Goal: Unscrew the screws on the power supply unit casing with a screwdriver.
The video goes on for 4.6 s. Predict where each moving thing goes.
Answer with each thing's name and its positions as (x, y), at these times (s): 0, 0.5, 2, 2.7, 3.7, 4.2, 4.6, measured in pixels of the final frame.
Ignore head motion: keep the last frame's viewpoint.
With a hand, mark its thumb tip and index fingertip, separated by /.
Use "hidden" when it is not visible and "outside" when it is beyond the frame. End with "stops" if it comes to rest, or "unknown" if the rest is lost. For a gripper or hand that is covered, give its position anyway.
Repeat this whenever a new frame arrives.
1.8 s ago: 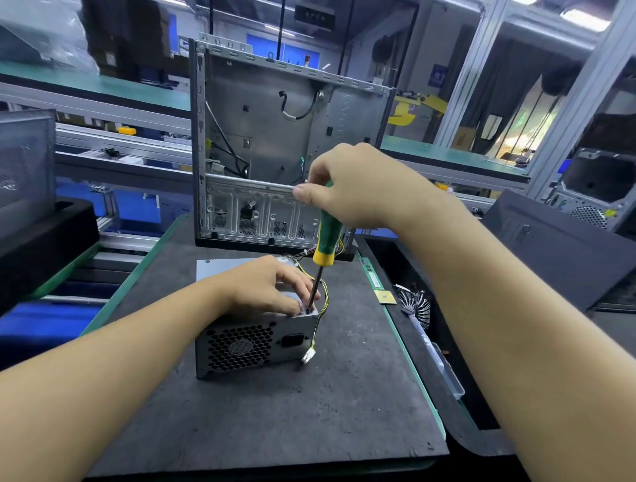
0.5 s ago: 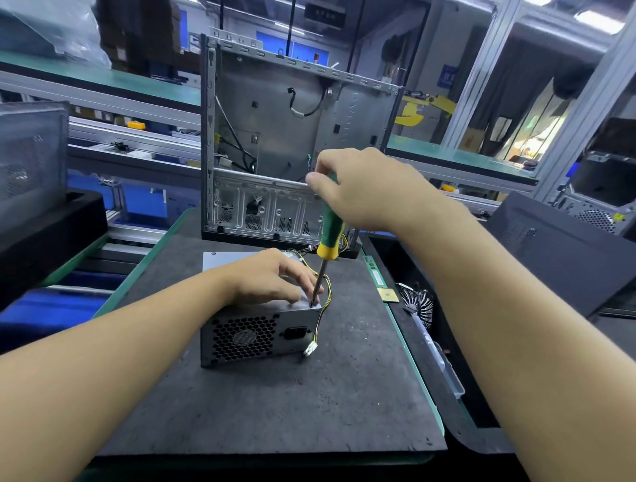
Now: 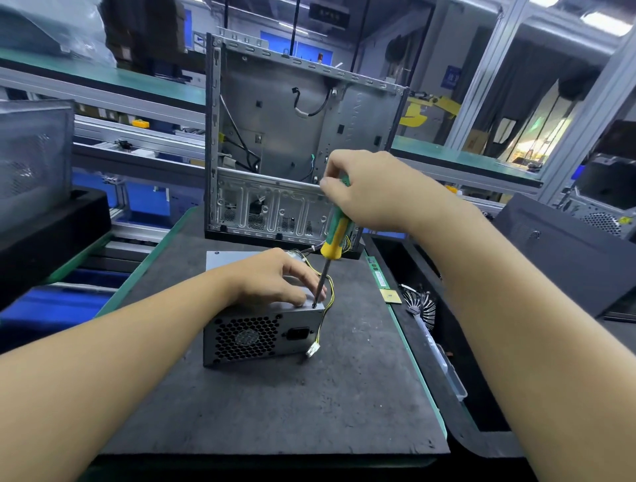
green and yellow screwdriver: (334, 241) (328, 241) (325, 239) (326, 242) (324, 239) (376, 236) (439, 269)
left hand: (299, 303)/(318, 302) (300, 305)/(309, 304) (307, 304)/(322, 302) (306, 303)/(323, 299) (311, 305)/(319, 303) (306, 273)/(305, 272) (397, 314)/(408, 316)
right hand: (322, 176)/(330, 186) (309, 166)/(316, 174) (310, 190)/(308, 190) (300, 172)/(320, 196) (311, 177)/(316, 183) (370, 178)/(376, 181) (431, 218)/(438, 211)

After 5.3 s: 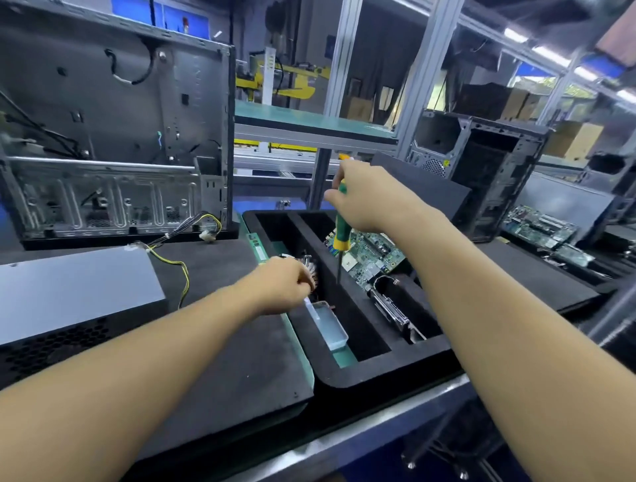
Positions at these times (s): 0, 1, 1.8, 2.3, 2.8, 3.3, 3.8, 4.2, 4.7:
green and yellow screwdriver: (342, 236) (145, 202) (139, 196) (147, 203) (144, 208) (146, 206) (132, 209) (134, 209) (148, 211)
gray power supply unit: (79, 308) (89, 321) (85, 310) (87, 306) (87, 306) (87, 306) (87, 306) (91, 309) (101, 307)
left hand: (300, 286)/(313, 295) (128, 250)/(71, 257) (156, 290)/(162, 280) (155, 277)/(155, 277) (152, 276)/(157, 276) (158, 275)/(154, 275) (149, 274)/(160, 274) (154, 264)/(161, 276) (158, 250)/(148, 271)
right hand: (326, 188)/(339, 187) (109, 126)/(137, 138) (107, 116)/(128, 129) (121, 134)/(137, 144) (111, 138)/(134, 150) (120, 136)/(139, 148) (78, 142)/(127, 146) (101, 159)/(107, 163) (121, 141)/(132, 156)

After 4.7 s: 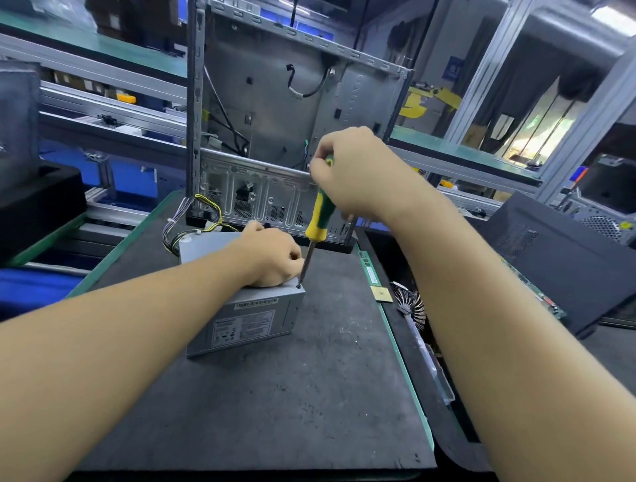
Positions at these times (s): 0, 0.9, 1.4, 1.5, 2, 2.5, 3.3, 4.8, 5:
left hand: (298, 254)/(283, 270) (285, 241)/(276, 247) stops
right hand: (320, 154)/(319, 169) (294, 140)/(319, 166) (309, 151)/(317, 161) (301, 138)/(323, 161) (290, 144)/(302, 169) (305, 145)/(316, 161) (306, 151)/(306, 156) (310, 159)/(315, 156) (300, 154)/(328, 169)

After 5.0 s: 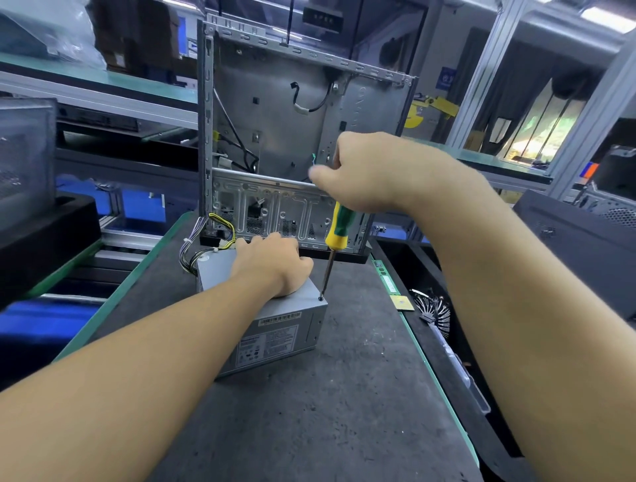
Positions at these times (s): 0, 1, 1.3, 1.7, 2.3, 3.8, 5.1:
left hand: (302, 254)/(293, 262) (301, 253)/(292, 261) (301, 254)/(292, 261) (301, 254)/(291, 263) (301, 253)/(292, 262) (305, 255)/(294, 262) (309, 290)/(324, 287)
right hand: (317, 164)/(345, 177) (316, 151)/(344, 177) (326, 169)/(333, 177) (322, 166)/(326, 171) (323, 168)/(334, 183) (319, 151)/(334, 165) (329, 163)/(327, 171)

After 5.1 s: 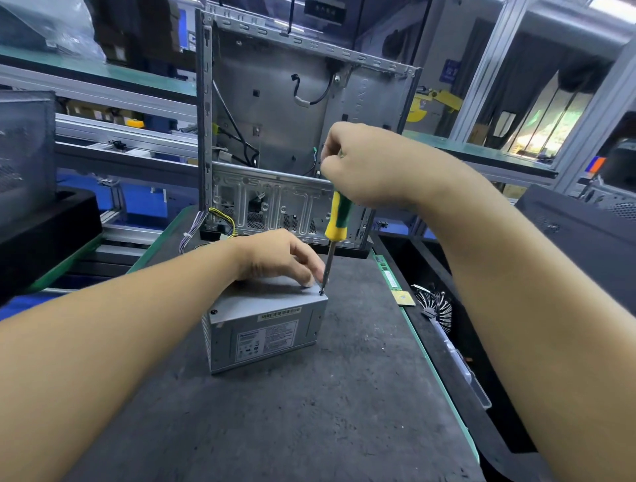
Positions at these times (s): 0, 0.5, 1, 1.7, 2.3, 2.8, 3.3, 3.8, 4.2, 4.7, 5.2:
left hand: (310, 285)/(324, 282) (316, 296)/(319, 289) (312, 294)/(324, 290) (313, 293)/(322, 290) (317, 296)/(324, 291) (316, 293)/(328, 291) (313, 295)/(320, 291) (324, 297)/(320, 292) (319, 296)/(325, 291) stops
right hand: (329, 156)/(327, 164) (321, 156)/(325, 166) (308, 153)/(325, 169) (327, 157)/(331, 162) (320, 150)/(336, 163) (317, 150)/(331, 162) (325, 163)/(324, 169) (325, 168)/(323, 169) (324, 157)/(324, 167) (314, 155)/(330, 169) (317, 159)/(322, 167)

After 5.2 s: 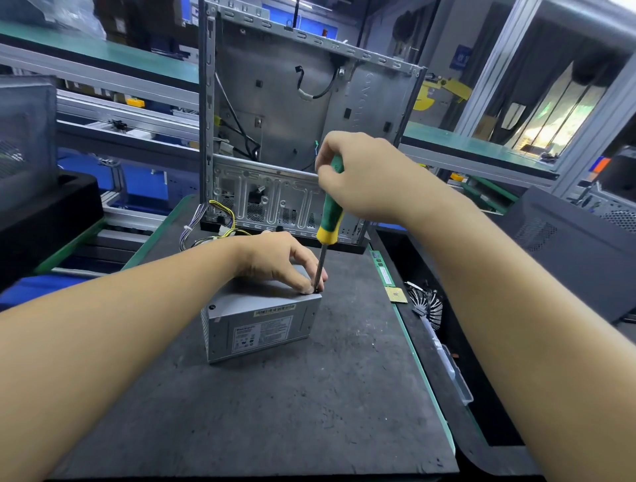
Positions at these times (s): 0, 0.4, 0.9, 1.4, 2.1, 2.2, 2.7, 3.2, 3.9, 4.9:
green and yellow screwdriver: (330, 225) (331, 225) (331, 226) (332, 226) (333, 226) (335, 227) (388, 213) (507, 275) (556, 310) (362, 233)
small casing screw: (315, 291) (315, 291) (315, 291) (315, 291) (316, 291) (318, 291) (345, 270) hidden hidden hidden
left hand: (311, 291)/(321, 289) (308, 289)/(322, 289) (307, 292)/(314, 288) (310, 291)/(322, 290) (319, 296)/(327, 290) (320, 295)/(326, 289) (342, 276)/(342, 276) (425, 319)/(427, 343) (468, 351)/(475, 353) (281, 317)/(303, 254)
right hand: (316, 165)/(320, 172) (312, 161)/(323, 172) (320, 161)/(317, 168) (323, 164)/(321, 172) (309, 162)/(318, 172) (317, 168)/(320, 172) (395, 151)/(391, 155) (514, 225)/(513, 226) (565, 258)/(562, 256) (354, 180)/(366, 167)

